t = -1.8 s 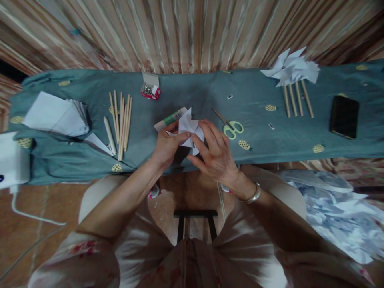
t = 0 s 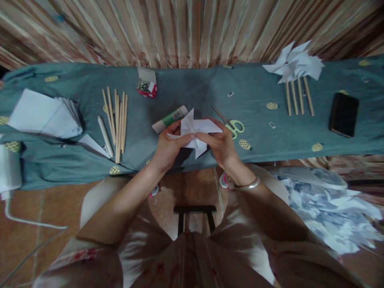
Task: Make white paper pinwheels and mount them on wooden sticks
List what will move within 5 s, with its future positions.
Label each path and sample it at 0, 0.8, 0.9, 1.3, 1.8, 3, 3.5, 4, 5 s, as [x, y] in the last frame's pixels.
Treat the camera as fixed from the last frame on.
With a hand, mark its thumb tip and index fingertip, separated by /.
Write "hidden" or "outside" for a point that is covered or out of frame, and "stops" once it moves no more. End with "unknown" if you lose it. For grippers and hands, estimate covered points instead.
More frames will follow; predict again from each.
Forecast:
white paper pinwheel: [196, 133] [192, 132] [190, 130] [178, 126] [149, 118] [128, 116] [129, 115] [132, 115] [156, 114]
left hand: [198, 135]/[193, 123] [194, 134]/[189, 123] [190, 134]/[186, 120] [175, 129]/[170, 117] [146, 121]/[142, 110] [124, 118]/[121, 110] [125, 118]/[123, 109] [127, 118]/[125, 110] [153, 118]/[149, 107]
right hand: [195, 133]/[203, 120] [193, 132]/[200, 119] [198, 125]/[201, 117] [207, 109]/[207, 109] [185, 105]/[189, 102] [146, 87]/[144, 89] [145, 88]/[144, 89] [142, 86]/[142, 90] [193, 132]/[190, 135]

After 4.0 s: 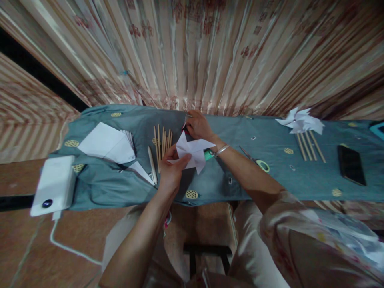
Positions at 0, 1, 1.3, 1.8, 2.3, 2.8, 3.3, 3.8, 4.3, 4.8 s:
white paper pinwheel: [193, 152] [210, 153] [213, 151] [220, 153] [222, 153] [231, 160] [234, 162] stops
small metal thumbtack: hidden hidden hidden hidden [230, 166] [239, 168] stops
left hand: [192, 155]/[185, 147] [210, 156]/[203, 146] [214, 152]/[206, 142] [221, 156]/[211, 142] [222, 156]/[213, 143] [233, 162]/[224, 148] [236, 164]/[227, 149] [236, 165]/[227, 150] stops
right hand: [188, 125]/[185, 127] [230, 167]/[226, 169] [237, 162]/[232, 161] [226, 168]/[226, 171] [234, 169]/[233, 173] [242, 170]/[240, 172] stops

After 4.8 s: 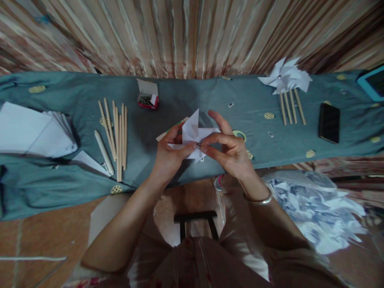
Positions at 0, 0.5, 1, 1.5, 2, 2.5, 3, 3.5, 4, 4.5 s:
left hand: [198, 144]/[192, 125] [199, 144]/[193, 126] [200, 144]/[193, 126] [199, 142]/[192, 127] [198, 140]/[192, 128] [202, 143]/[195, 137] [200, 142]/[195, 140] stops
right hand: [202, 148]/[201, 148] [200, 149]/[200, 149] [200, 148]/[201, 148] [198, 147]/[199, 146] [211, 135]/[205, 133] [199, 144]/[200, 138] [198, 145]/[203, 141] [198, 144]/[200, 140] [198, 146]/[202, 142] [199, 146]/[199, 140]

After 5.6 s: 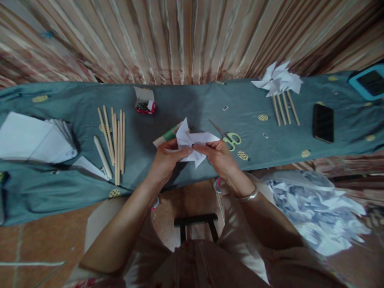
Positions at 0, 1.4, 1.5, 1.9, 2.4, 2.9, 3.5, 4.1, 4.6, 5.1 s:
white paper pinwheel: [193, 146] [200, 141] [202, 142] [205, 149] [203, 152] [202, 153] [206, 154] [207, 154] [204, 162] [215, 163]
small metal thumbtack: [192, 146] [201, 141] [203, 142] [206, 149] [204, 153] [203, 154] [207, 155] [208, 154] hidden hidden
wooden stick: [124, 143] [124, 143] [124, 143] [124, 143] [124, 143] [124, 143] [120, 138] [132, 140] [171, 154] [196, 164]
left hand: [195, 151]/[192, 144] [172, 142]/[170, 136] [167, 140]/[165, 136] [159, 140]/[159, 137] [146, 141]/[147, 136] [148, 143]/[150, 137] [136, 141]/[132, 128] [130, 142]/[130, 131] [175, 155]/[174, 153] [199, 169]/[192, 171]
right hand: [191, 147]/[192, 146] [201, 144]/[202, 146] [204, 146]/[204, 147] [206, 151]/[208, 150] [205, 154]/[205, 152] [203, 156]/[203, 154] [208, 156]/[207, 152] [210, 156]/[208, 153] [209, 165]/[210, 163] [222, 169]/[222, 165]

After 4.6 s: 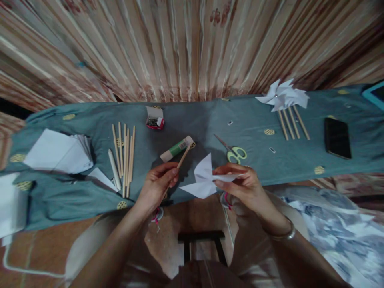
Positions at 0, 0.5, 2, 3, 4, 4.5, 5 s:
white paper pinwheel: [209, 179] [219, 182] [219, 171] [212, 172] [210, 181] [211, 181] [212, 175]
small metal thumbtack: hidden hidden hidden [212, 172] [210, 181] [211, 180] [212, 175]
wooden stick: [178, 169] [214, 174] [219, 179] [211, 238] [205, 236] [203, 234] [203, 228]
left hand: [181, 171]/[180, 168] [204, 185]/[197, 186] [211, 185]/[203, 191] [212, 199]/[206, 194] [214, 204]/[210, 201] stops
right hand: [213, 183]/[215, 180] [226, 187]/[226, 183] [226, 174]/[225, 171] [211, 175]/[213, 174] [208, 182]/[216, 185] [209, 183]/[216, 183] [210, 177]/[214, 176]

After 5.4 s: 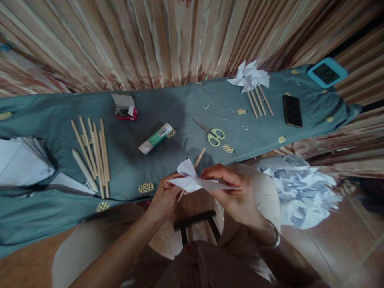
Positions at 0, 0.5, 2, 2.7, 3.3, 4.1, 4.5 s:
white paper pinwheel: [195, 181] [202, 169] [203, 157] [191, 164] [191, 164] [190, 165] [191, 177]
small metal thumbtack: hidden hidden [205, 157] [191, 163] [191, 163] [191, 165] hidden
wooden stick: [188, 179] [191, 180] [188, 189] [182, 199] [183, 197] [186, 199] [190, 196]
left hand: [195, 183]/[191, 183] [198, 178]/[195, 182] [198, 180]/[195, 179] [191, 187]/[190, 184] [192, 186]/[190, 184] [192, 186]/[191, 183] [195, 192]/[191, 192]
right hand: [205, 185]/[202, 184] [211, 172]/[209, 174] [205, 159]/[207, 162] [191, 166]/[194, 167] [193, 165]/[198, 167] [194, 166]/[195, 168] [197, 177]/[194, 176]

